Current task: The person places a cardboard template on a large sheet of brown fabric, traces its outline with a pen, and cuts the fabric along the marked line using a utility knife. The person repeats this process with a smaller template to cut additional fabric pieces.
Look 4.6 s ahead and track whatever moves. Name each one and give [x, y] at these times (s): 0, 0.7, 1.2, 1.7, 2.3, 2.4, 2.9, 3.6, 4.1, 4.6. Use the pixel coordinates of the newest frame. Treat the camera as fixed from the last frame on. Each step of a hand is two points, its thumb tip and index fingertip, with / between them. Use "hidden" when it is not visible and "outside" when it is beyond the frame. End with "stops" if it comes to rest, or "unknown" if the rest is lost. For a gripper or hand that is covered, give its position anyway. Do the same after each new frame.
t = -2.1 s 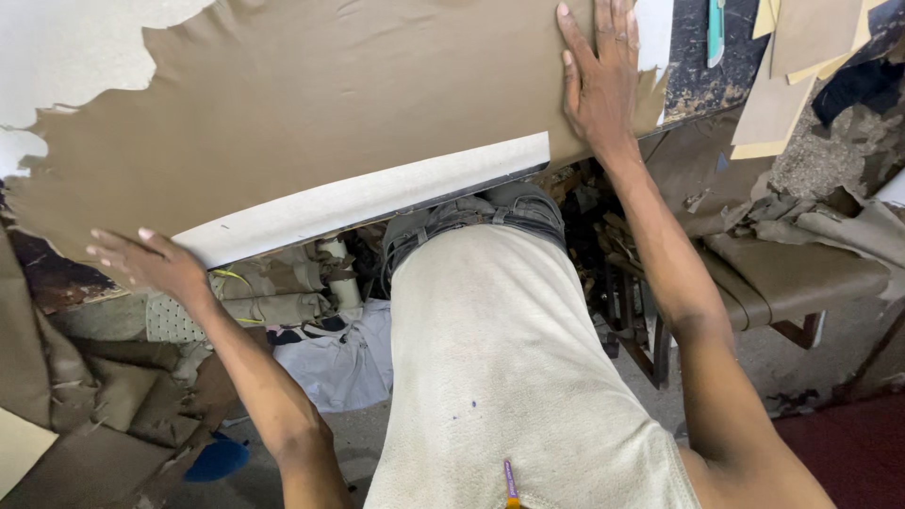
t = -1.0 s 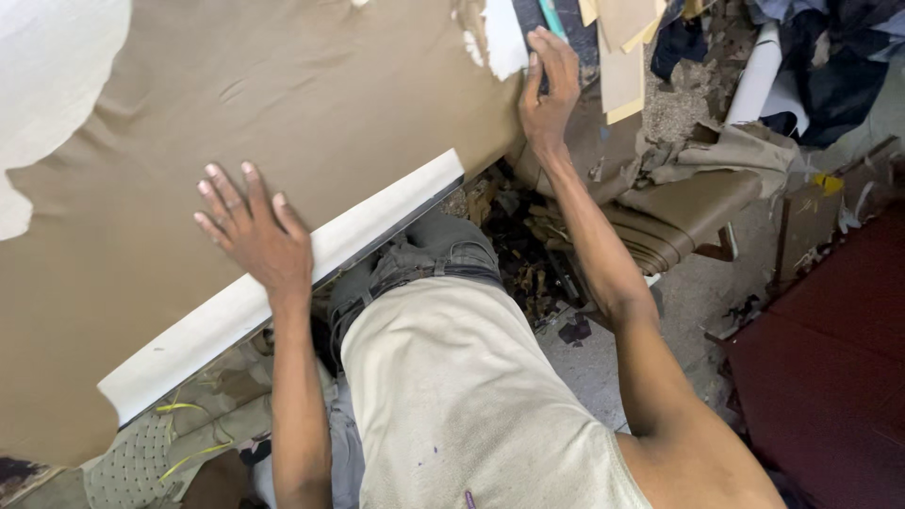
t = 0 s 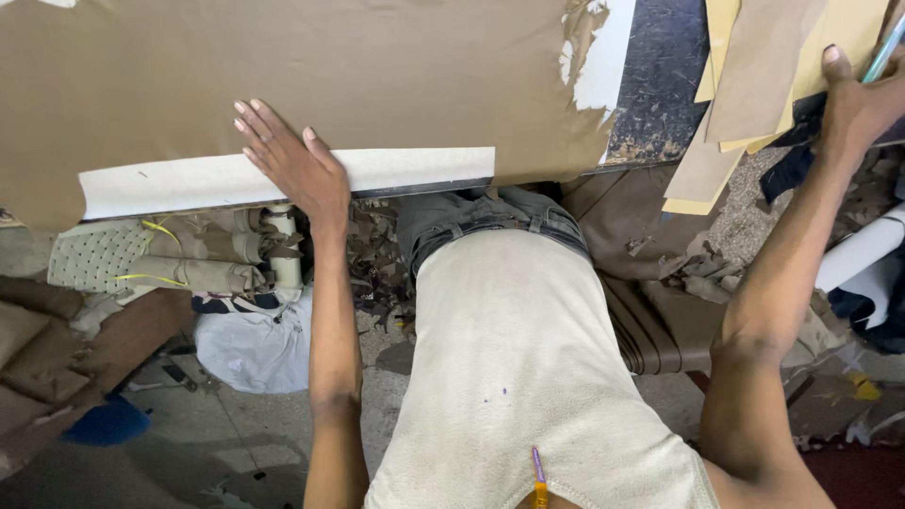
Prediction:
teal utility knife: [885, 49] hidden hidden [314, 161] [523, 156] [535, 156] [549, 173] [523, 205] [570, 196] [464, 200]
yellow cardboard template with hole and writing: [846, 31] hidden hidden [293, 76] [131, 69] [147, 74] [144, 90] [426, 193] [517, 119] [439, 119]
left hand: [309, 126]/[256, 99] [543, 114]/[542, 48] [125, 113]/[78, 97] [260, 187]/[243, 153] [71, 220]/[70, 195] [92, 228]/[92, 198] [129, 241]/[121, 210] [297, 225]/[294, 203] [187, 104]/[141, 71] [93, 155]/[59, 135]

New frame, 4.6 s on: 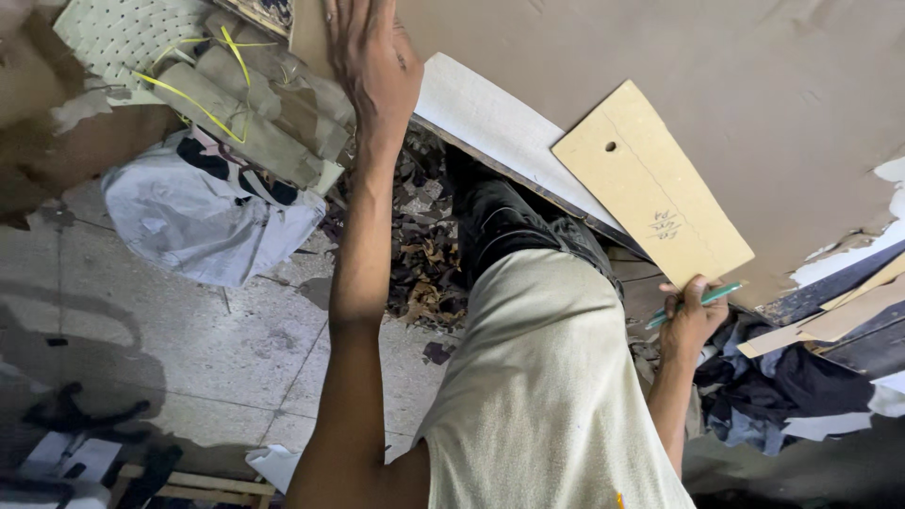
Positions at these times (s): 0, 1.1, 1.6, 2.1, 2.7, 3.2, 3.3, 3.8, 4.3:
teal utility knife: [700, 301] [693, 219] [660, 214] [663, 210] [690, 232] [653, 169] [655, 167] [650, 162] [620, 173]
yellow cardboard template with hole and writing: [655, 195] [612, 121] [590, 109] [593, 109] [617, 129] [555, 58] [553, 59] [544, 66] [542, 94]
left hand: [395, 11]/outside [497, 107]/[509, 80] [480, 95]/[487, 71] [473, 89]/[482, 64] [441, 40]/outside [405, 42]/outside [415, 48]/outside [379, 30]/outside [332, 15]/[316, 3]
right hand: [703, 276]/[695, 278] [681, 200]/[670, 198] [658, 194]/[648, 188] [657, 187]/[645, 190] [683, 204]/[671, 208] [637, 148]/[628, 158] [633, 144]/[624, 154] [616, 146]/[629, 164] [585, 160]/[612, 143]

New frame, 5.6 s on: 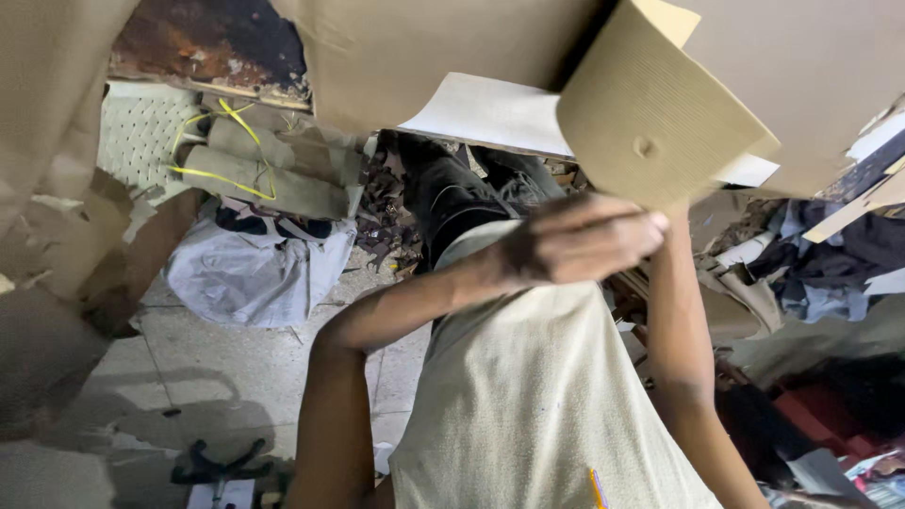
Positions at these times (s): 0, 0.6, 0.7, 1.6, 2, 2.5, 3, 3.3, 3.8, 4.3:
teal utility knife: hidden [664, 113] [662, 113] [657, 107] [672, 95] [670, 90] hidden hidden hidden [672, 84]
yellow cardboard template with hole and writing: [658, 99] [517, 51] [515, 55] [516, 73] [545, 63] [540, 59] [705, 119] [709, 126] [693, 137] [585, 69]
left hand: [634, 239]/[643, 236] [380, 63]/[378, 37] [377, 63]/[372, 38] [367, 63]/[362, 49] [371, 63]/[363, 49] [373, 64]/[363, 46] [720, 265]/[723, 258] [694, 270]/[704, 272] [693, 278]/[702, 275] [466, 75]/[450, 43]
right hand: [631, 117]/[650, 90] [623, 113]/[658, 73] [623, 112]/[656, 75] [618, 110]/[643, 91] [622, 115]/[660, 57] [625, 114]/[656, 72] [624, 124]/[646, 105] [629, 124]/[649, 107] [631, 123]/[648, 106] [625, 108]/[651, 82]

